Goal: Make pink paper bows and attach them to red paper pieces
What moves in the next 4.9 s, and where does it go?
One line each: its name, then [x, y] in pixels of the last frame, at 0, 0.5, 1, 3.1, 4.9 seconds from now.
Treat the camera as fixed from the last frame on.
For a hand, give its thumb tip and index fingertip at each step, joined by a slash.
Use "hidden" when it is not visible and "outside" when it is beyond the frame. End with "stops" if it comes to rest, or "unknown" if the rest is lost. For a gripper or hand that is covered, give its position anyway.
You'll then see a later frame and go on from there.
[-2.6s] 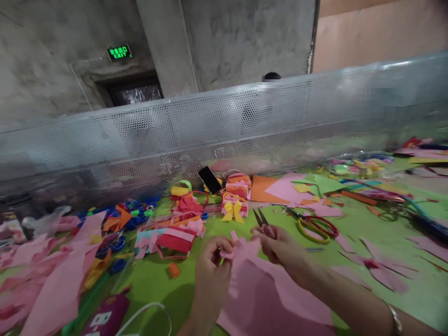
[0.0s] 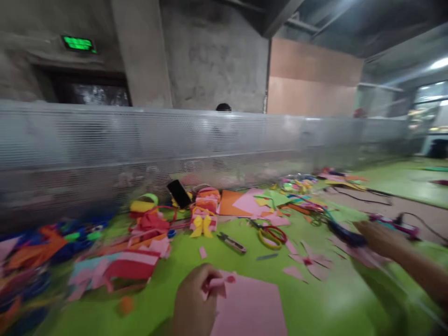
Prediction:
pink paper bow: [221, 283] [228, 282] [228, 282] [226, 273] [221, 260]
dark blue glue gun: [346, 234] hidden hidden [360, 235] hidden
red paper bag with pink handle: [131, 267] [131, 267] [131, 267] [131, 267] [145, 250]
left hand: [219, 278]/[221, 283] [215, 284]/[225, 296] [220, 287]/[228, 301] [216, 277]/[219, 284] [140, 237]/[129, 240]

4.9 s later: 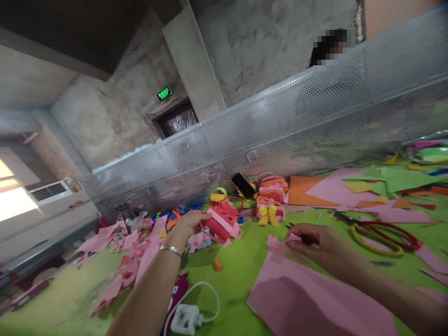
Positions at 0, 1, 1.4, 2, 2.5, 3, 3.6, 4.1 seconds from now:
pink paper bow: [281, 244] [301, 227] [296, 228] [284, 243] [285, 238] [290, 237] [291, 236] [283, 239]
red paper bag with pink handle: [220, 225] [288, 232] [262, 215] [269, 230] [271, 232] [277, 234] [275, 233] [269, 233]
left hand: [215, 216]/[210, 217] [267, 238]/[256, 236] [265, 227]/[260, 221] [272, 241]/[270, 228] [274, 249]/[273, 233] [282, 253]/[276, 235] [282, 252]/[277, 235] [279, 241]/[269, 228]
right hand: [286, 240]/[301, 252] [300, 215]/[301, 216] [300, 219]/[295, 220] [283, 243]/[290, 241] [282, 237]/[296, 236] [284, 235]/[294, 232] [287, 236]/[290, 214] [284, 242]/[286, 222]

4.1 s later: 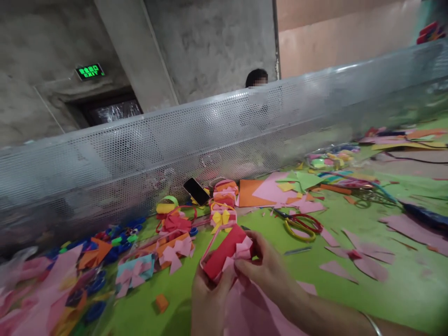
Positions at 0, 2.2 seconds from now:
pink paper bow: [239, 255] [230, 260]
left hand: [236, 261]/[225, 246] [222, 268]/[214, 260]

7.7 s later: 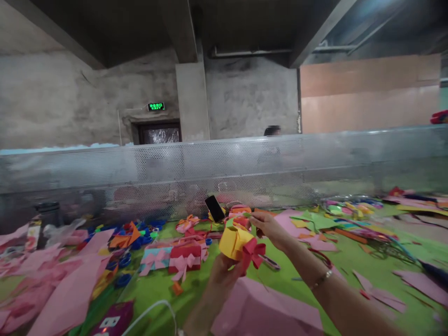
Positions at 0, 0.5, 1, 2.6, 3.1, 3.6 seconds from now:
yellow paper bag with red bow: [239, 245] [260, 236] [276, 232] [247, 251] [240, 248] [236, 247]
left hand: [248, 258]/[246, 250] [226, 253]/[223, 249] [226, 247]/[220, 248] [225, 263]/[222, 267] [210, 262]/[211, 267] [204, 263]/[212, 260]
right hand: [245, 219]/[248, 227] [264, 206]/[266, 212] [281, 212]/[281, 212] [244, 229]/[251, 234] [245, 239]/[245, 232] unknown

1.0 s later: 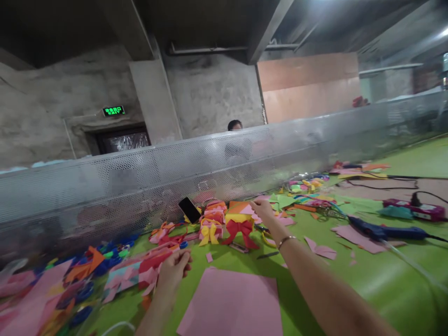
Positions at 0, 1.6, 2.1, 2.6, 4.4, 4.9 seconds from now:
yellow paper bag with red bow: [239, 224] [204, 251] [203, 249] [199, 249] stops
left hand: [194, 251]/[191, 252] [197, 267]/[195, 271] [183, 270]/[184, 274] [177, 272]/[184, 268] [198, 253]/[194, 264] [176, 250]/[179, 263]
right hand: [249, 203]/[249, 203] [213, 228]/[220, 231] [217, 237]/[217, 230] unknown

